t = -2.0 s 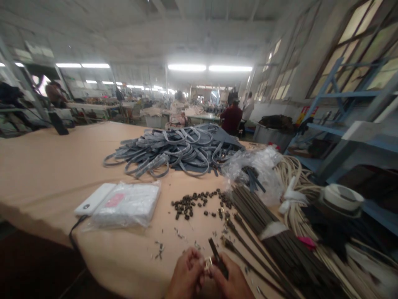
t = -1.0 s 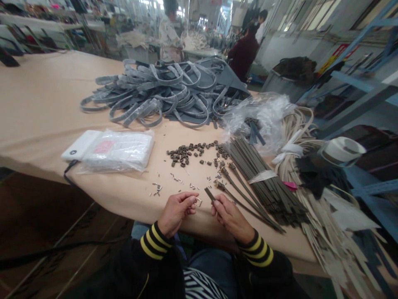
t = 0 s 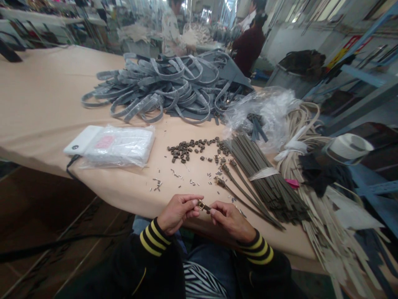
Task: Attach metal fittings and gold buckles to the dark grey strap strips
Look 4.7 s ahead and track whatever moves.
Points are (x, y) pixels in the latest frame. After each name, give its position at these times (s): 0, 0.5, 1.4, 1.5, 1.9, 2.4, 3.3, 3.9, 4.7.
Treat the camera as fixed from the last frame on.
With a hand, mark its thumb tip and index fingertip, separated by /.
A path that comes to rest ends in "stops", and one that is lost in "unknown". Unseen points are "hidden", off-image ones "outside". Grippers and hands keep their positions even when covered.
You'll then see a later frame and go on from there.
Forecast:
dark grey strap strip: (208, 209) (196, 206) (194, 203) (193, 202) (218, 228) (221, 229) (224, 234) (222, 235) (211, 214)
gold buckle: (201, 204) (202, 210) (202, 210) (201, 208) (203, 210) (206, 210) (205, 215) (206, 219) (202, 212)
left hand: (201, 202)/(203, 198) (205, 209)/(201, 207) (204, 205)/(201, 208) (203, 205)/(201, 209) (202, 207)/(202, 211) (200, 210)/(207, 207) (203, 215)/(204, 218) (204, 219)/(202, 220) (203, 213)/(201, 209)
right hand: (209, 210)/(212, 220) (204, 210)/(202, 209) (205, 209)/(202, 209) (204, 209)/(203, 207) (202, 212)/(205, 213) (205, 210)/(206, 215) (204, 216)/(203, 219) (205, 218)/(205, 218) (203, 215)/(205, 215)

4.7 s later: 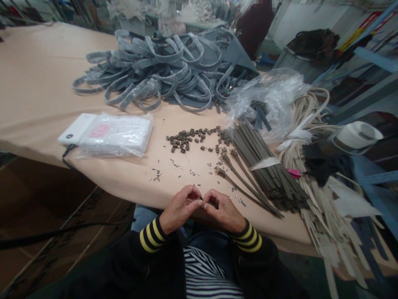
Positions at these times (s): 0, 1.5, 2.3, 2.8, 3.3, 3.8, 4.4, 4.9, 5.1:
dark grey strap strip: (211, 203) (214, 202) (205, 184) (220, 172) (219, 172) (232, 185) (233, 186) stops
gold buckle: (201, 201) (198, 201) (197, 184) (193, 174) (192, 174) (194, 178) (194, 182) stops
small dark keeper loop: hidden hidden hidden (216, 144) (217, 148) (203, 179) (201, 183) stops
left hand: (203, 202)/(201, 199) (205, 202)/(198, 199) (202, 180)/(196, 184) (199, 173)/(194, 178) (198, 173)/(193, 179) (198, 177)/(195, 182) (198, 181)/(196, 185) (198, 180)/(195, 185) (196, 178)/(195, 185)
right hand: (203, 204)/(205, 204) (209, 204)/(209, 204) (202, 184)/(202, 185) (216, 146)/(215, 146) (218, 146)/(215, 147) (208, 183)/(202, 184) (205, 182)/(204, 182) (203, 186)/(198, 183) (201, 185)/(200, 181)

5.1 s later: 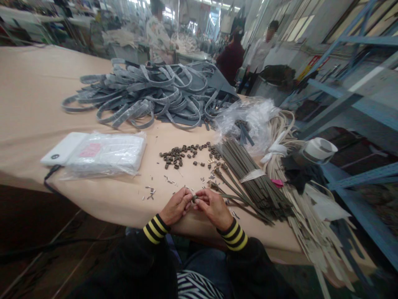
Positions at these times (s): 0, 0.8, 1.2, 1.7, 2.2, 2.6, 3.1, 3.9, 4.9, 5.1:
dark grey strap strip: (229, 201) (239, 209) (239, 212) (206, 202) (200, 204) (200, 205) (205, 203) (235, 188) hidden hidden
gold buckle: (190, 199) (188, 203) (186, 201) (187, 200) (186, 202) (187, 202) (196, 200) (220, 172) hidden hidden
dark grey strap strip: hidden hidden hidden hidden hidden hidden hidden (238, 157) (205, 211) (195, 207)
left hand: (192, 195)/(191, 201) (196, 208)/(195, 202) (194, 203)/(191, 202) (193, 200)/(190, 201) (193, 203)/(192, 204) (194, 202)/(193, 203) (198, 202)/(198, 202) (227, 198)/(233, 189) (183, 191)/(182, 193) (189, 195)/(189, 194)
right hand: (197, 201)/(195, 197) (196, 203)/(201, 207) (198, 204)/(201, 208) (206, 206)/(206, 198) (200, 208)/(206, 215) (201, 207)/(205, 215) (202, 205)/(203, 213) (236, 162)/(234, 162) (202, 212)/(197, 205) (193, 211)/(194, 212)

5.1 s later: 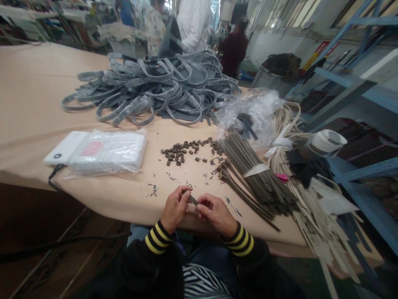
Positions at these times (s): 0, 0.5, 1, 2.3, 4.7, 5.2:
dark grey strap strip: (198, 203) (200, 202) (203, 203) (204, 200) (200, 193) (203, 193)
small dark keeper loop: (188, 197) (195, 200) (196, 200) (195, 197) hidden (201, 191)
left hand: (191, 192)/(192, 191) (193, 196)/(195, 198) (197, 199)/(198, 204) (189, 191)/(189, 189) (203, 188)/(197, 194) (200, 184)/(196, 191)
right hand: (196, 207)/(197, 208) (197, 204)/(197, 204) (196, 200)/(197, 202) (201, 202)/(197, 199) unknown

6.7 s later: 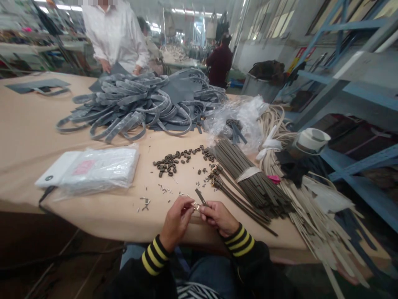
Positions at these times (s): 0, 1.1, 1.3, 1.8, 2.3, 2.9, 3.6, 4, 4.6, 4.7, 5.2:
dark grey strap strip: (206, 205) (199, 205) (200, 206) (200, 215) (201, 220) (189, 212) (186, 209) (204, 215) (214, 237) stops
gold buckle: (196, 206) (191, 208) (191, 210) (190, 210) (193, 215) (195, 217) (194, 214) (194, 215) (194, 215) stops
left hand: (192, 209)/(194, 204) (194, 207)/(192, 213) (192, 206)/(192, 213) (190, 207)/(190, 213) (194, 214)/(192, 218) (195, 216)/(195, 217) (190, 208)/(191, 213) (193, 209)/(191, 213) (194, 212)/(191, 215) (194, 213)/(192, 215) (192, 218)/(200, 213)
right hand: (198, 207)/(203, 215) (190, 207)/(196, 215) (190, 207)/(196, 215) (202, 216)/(206, 222) (202, 221)/(204, 226) (198, 218)/(197, 219) (197, 215)/(197, 213) (198, 216)/(195, 215) (195, 214)/(197, 216) stops

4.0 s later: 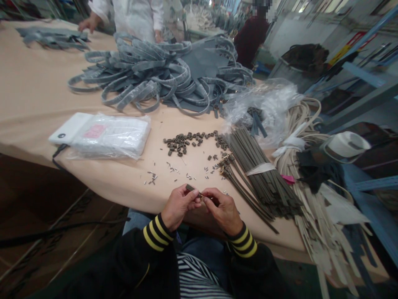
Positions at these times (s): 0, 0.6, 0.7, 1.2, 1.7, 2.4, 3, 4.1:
dark grey strap strip: (211, 199) (219, 221) (220, 222) (220, 221) (216, 229) (205, 205) (208, 202) (205, 205)
gold buckle: (201, 197) (201, 197) (201, 197) (205, 198) (202, 208) (196, 202) (199, 198) (193, 203)
left hand: (201, 191)/(198, 195) (202, 195)/(198, 196) (201, 195)/(199, 197) (201, 199)/(208, 196) (197, 208)/(196, 210) (195, 203)/(193, 201) (195, 201)/(199, 207) (196, 204)/(191, 200)
right hand: (204, 198)/(201, 198) (202, 196)/(203, 198) (202, 197)/(202, 202) (204, 198)/(204, 200) (198, 206)/(201, 209) (198, 205)/(193, 204) (201, 201)/(200, 201) (201, 206)/(199, 206)

